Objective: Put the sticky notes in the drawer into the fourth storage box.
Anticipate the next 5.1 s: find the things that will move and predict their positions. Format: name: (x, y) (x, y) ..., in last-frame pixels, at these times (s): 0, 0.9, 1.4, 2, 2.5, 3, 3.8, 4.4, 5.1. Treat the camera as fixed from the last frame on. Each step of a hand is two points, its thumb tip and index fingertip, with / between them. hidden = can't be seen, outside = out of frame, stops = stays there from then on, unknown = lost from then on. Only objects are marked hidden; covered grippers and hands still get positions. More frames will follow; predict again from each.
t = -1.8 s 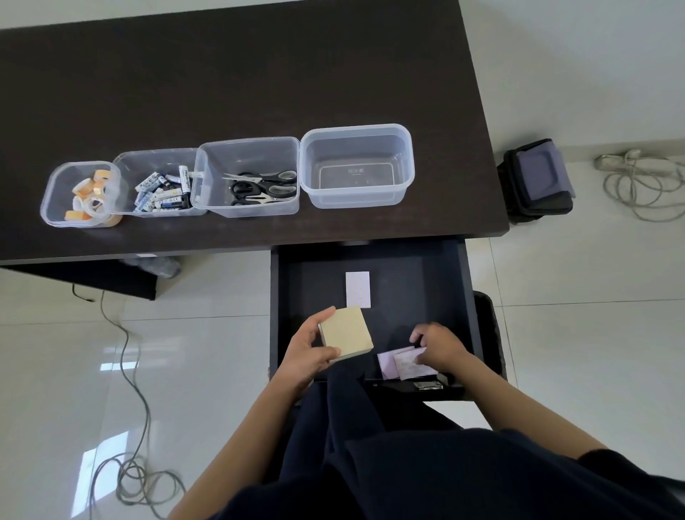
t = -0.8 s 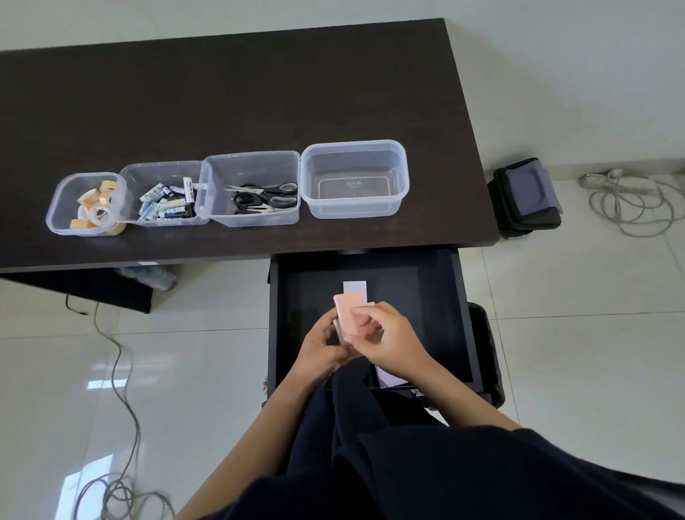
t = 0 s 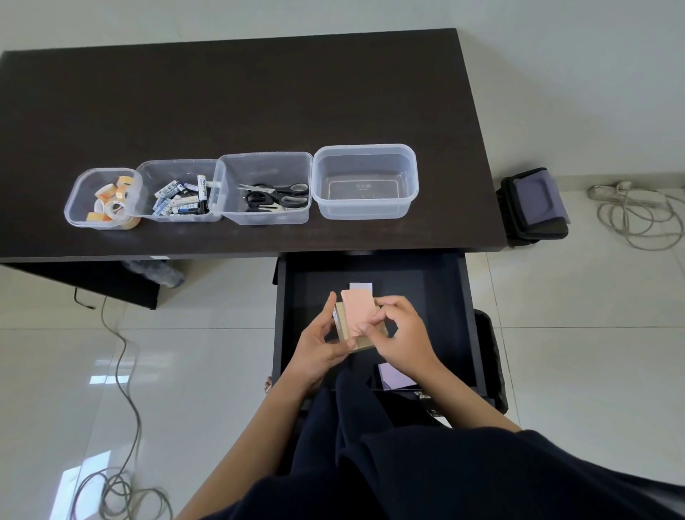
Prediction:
stack of yellow sticky notes: (360, 327) (364, 321) (364, 319) (339, 337) (343, 345) (346, 343) (358, 337) (355, 328) (348, 325)
pink sticky note pad: (360, 311) (359, 313) (354, 312) (325, 333) (330, 342) (335, 339) (343, 333) (345, 336) hidden
purple sticky note pad: (397, 375) (397, 375) (397, 375) (397, 375) (398, 374) (390, 327) (358, 317) (350, 313) (340, 313)
left hand: (355, 347)/(337, 297) (352, 336)/(339, 293) (346, 321)/(348, 297) (318, 339)/(319, 318) (320, 347)/(323, 325) (326, 348)/(330, 323) (346, 353)/(342, 306) (347, 341)/(337, 295) (337, 331)/(332, 300)
right hand: (362, 328)/(369, 324) (353, 323)/(364, 284) (347, 323)/(359, 285) (402, 365)/(401, 342) (414, 380)/(405, 367) (403, 312)/(402, 307) (359, 319)/(370, 287) (359, 322)/(366, 307) (347, 325)/(354, 310)

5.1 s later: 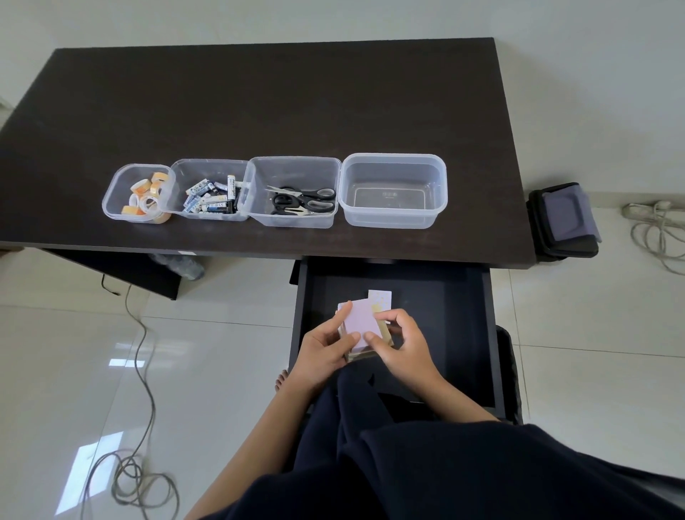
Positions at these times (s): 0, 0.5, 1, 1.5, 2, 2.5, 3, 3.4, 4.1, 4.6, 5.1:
stack of yellow sticky notes: (367, 335) (343, 336) (332, 330) (352, 336) (360, 329) (365, 335) (366, 335) (377, 335) (383, 310) (380, 307) (396, 281)
purple sticky note pad: (362, 323) (332, 325) (320, 319) (339, 320) (352, 319) (346, 303) (348, 303) (356, 306) hidden hidden hidden
purple sticky note pad: (380, 300) (379, 304) (376, 292) (356, 299) (366, 296) (370, 303) (371, 302) (377, 303) (373, 296) (367, 296) (389, 270)
left hand: (356, 339)/(352, 308) (327, 341)/(321, 310) (317, 335)/(314, 307) (342, 328)/(337, 301) (347, 323)/(344, 295) (360, 321)/(358, 291) (356, 319)/(357, 287) (364, 322)/(363, 286) (358, 303)/(359, 272) (362, 306)/(355, 267) (377, 279)/(375, 243)
right hand: (366, 334)/(374, 319) (372, 320)/(389, 299) (367, 308)/(381, 292) (378, 304)/(366, 292) (385, 277)/(388, 262) (370, 291)/(385, 264) (376, 299)/(388, 290) (380, 300)/(392, 289) (370, 303)/(385, 280) (362, 299)/(379, 269) (384, 274)/(395, 249)

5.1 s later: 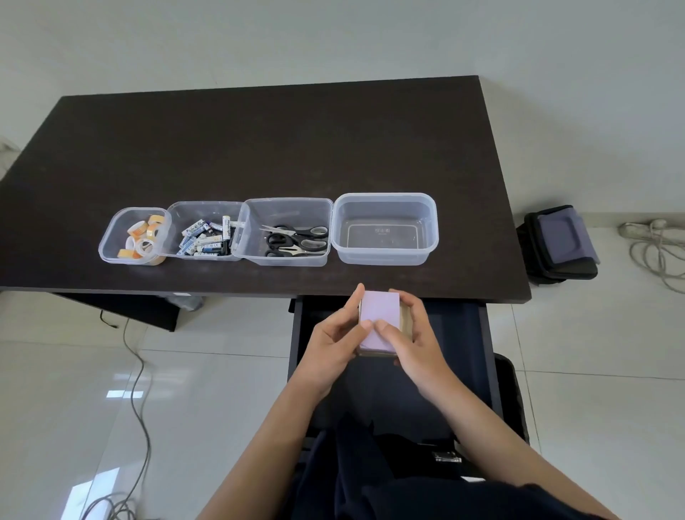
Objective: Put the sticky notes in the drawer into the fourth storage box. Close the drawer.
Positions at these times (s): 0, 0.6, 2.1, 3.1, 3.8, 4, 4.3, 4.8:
stack of yellow sticky notes: (389, 327) (370, 230) (369, 236) (363, 240) (368, 231) stops
purple sticky note pad: (380, 318) (359, 213) (353, 224) stops
left hand: (370, 324)/(366, 288) (336, 224)/(336, 213) (336, 226)/(336, 211) (335, 225)/(335, 210) (332, 323)/(328, 303) (326, 387)/(316, 362) (313, 458)/(287, 422) (304, 461)/(282, 427)
right hand: (376, 320)/(387, 293) (355, 211)/(370, 193) (374, 230)/(377, 209) (357, 219)/(366, 213) (369, 330)/(365, 314) (349, 412)/(348, 393) (359, 494)/(370, 477) (364, 470)/(428, 464)

